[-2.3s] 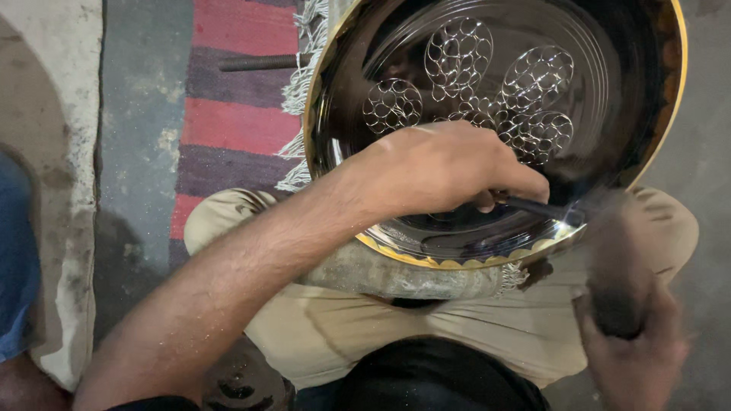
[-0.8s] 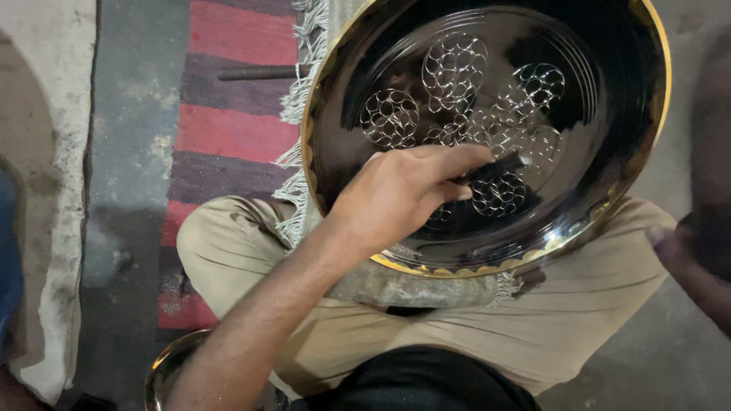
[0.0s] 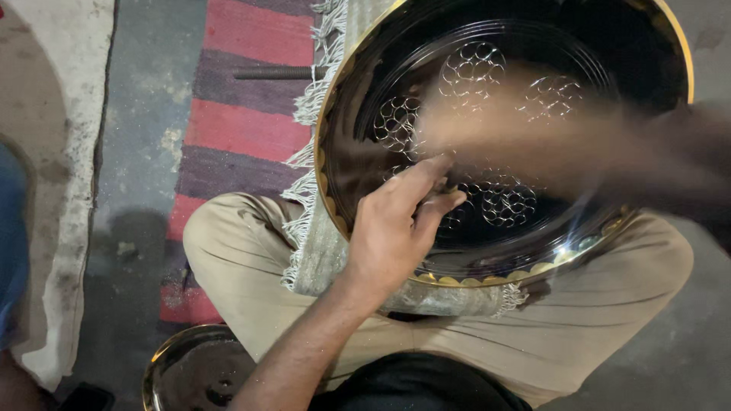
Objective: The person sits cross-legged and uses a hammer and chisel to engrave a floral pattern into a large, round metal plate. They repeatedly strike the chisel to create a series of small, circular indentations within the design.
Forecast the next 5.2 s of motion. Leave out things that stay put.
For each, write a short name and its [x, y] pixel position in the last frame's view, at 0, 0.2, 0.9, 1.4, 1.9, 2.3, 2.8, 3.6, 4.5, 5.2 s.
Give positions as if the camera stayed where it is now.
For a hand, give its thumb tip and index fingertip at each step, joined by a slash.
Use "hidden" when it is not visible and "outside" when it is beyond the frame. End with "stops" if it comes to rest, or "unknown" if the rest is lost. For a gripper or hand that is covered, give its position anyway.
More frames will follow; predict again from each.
dark metal chisel: [441, 186] [431, 198] [502, 184] [511, 184] [534, 223] [525, 204] [459, 186] [414, 203] [471, 186] [523, 202]
wooden mallet stick: [571, 143] [553, 143] [651, 188] [651, 207] [623, 266] [647, 251] [604, 137] [541, 174] [609, 178] [670, 219]
left hand: [454, 196]/[445, 158] [452, 202]/[434, 175] [486, 209]/[504, 166] [494, 208]/[523, 162] [510, 212]/[550, 211] [482, 214]/[535, 184] [467, 199]/[466, 158] [447, 205]/[423, 204] [486, 203]/[486, 162] [494, 221]/[541, 175]
right hand: [626, 183]/[611, 165] [626, 186]/[612, 165] [616, 225]/[611, 178] [653, 269]/[656, 278] [597, 306]/[633, 308] [623, 312]/[666, 296] [551, 159]/[561, 126] [597, 182]/[605, 152] [576, 164]/[582, 132] [624, 263]/[643, 233]

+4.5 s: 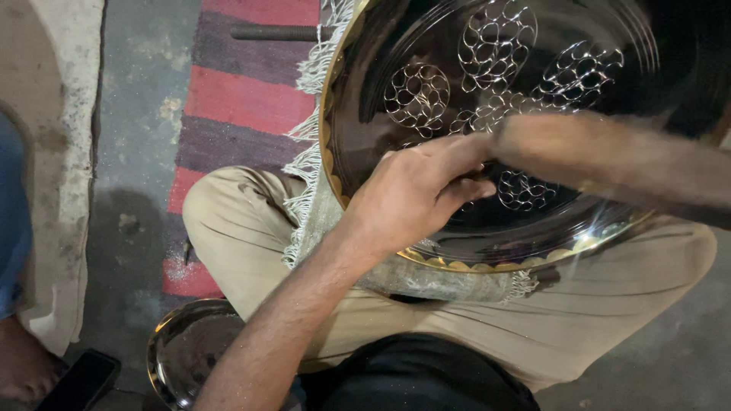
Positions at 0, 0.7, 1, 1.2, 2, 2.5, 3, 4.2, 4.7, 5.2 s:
dark metal chisel: [480, 168] [533, 186] [521, 174] [489, 166] [399, 147] [527, 144] [551, 163] [538, 162] [548, 210] [538, 151]
wooden mallet stick: [623, 163] [682, 208] [704, 240] [648, 192] [647, 74] [698, 181] [660, 190] outside [695, 295] [673, 207]
left hand: [494, 185]/[497, 143] [501, 204]/[554, 158] [497, 198]/[524, 150] [484, 188]/[486, 144] [433, 168]/[402, 136] [501, 173]/[538, 118] [510, 174]/[570, 137] [497, 189]/[533, 140] [508, 198]/[552, 195] [501, 178]/[547, 122]
right hand: [589, 148]/[598, 115] [630, 251]/[652, 222] [640, 259]/[662, 230] [633, 231]/[647, 199] [601, 134]/[600, 102] [618, 261]/[635, 263] [627, 250]/[654, 239] [655, 214]/[653, 202] [604, 292]/[675, 268] [632, 275]/[668, 250]

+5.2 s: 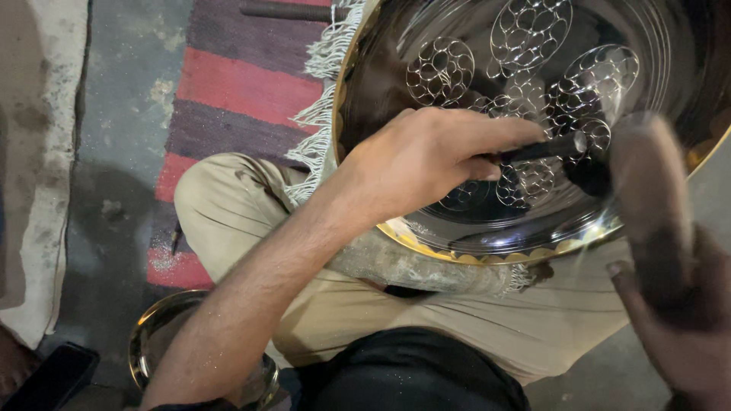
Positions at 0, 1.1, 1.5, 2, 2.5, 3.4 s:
dark metal chisel: [533, 151] [466, 129] [426, 147] [429, 141] [492, 153] [539, 215]
wooden mallet stick: [654, 211] [658, 30] [547, 68] [532, 50] [622, 116] [674, 295]
left hand: [496, 177]/[544, 123] [476, 155]/[464, 109] [459, 152]/[429, 137] [461, 156]/[434, 130] [485, 177]/[502, 126] [488, 203]/[531, 200]
right hand: [615, 276]/[649, 253] [509, 88]/[507, 79] [466, 76]/[467, 63] [463, 88]/[465, 67] [549, 137]/[553, 115] [588, 287]/[619, 289]

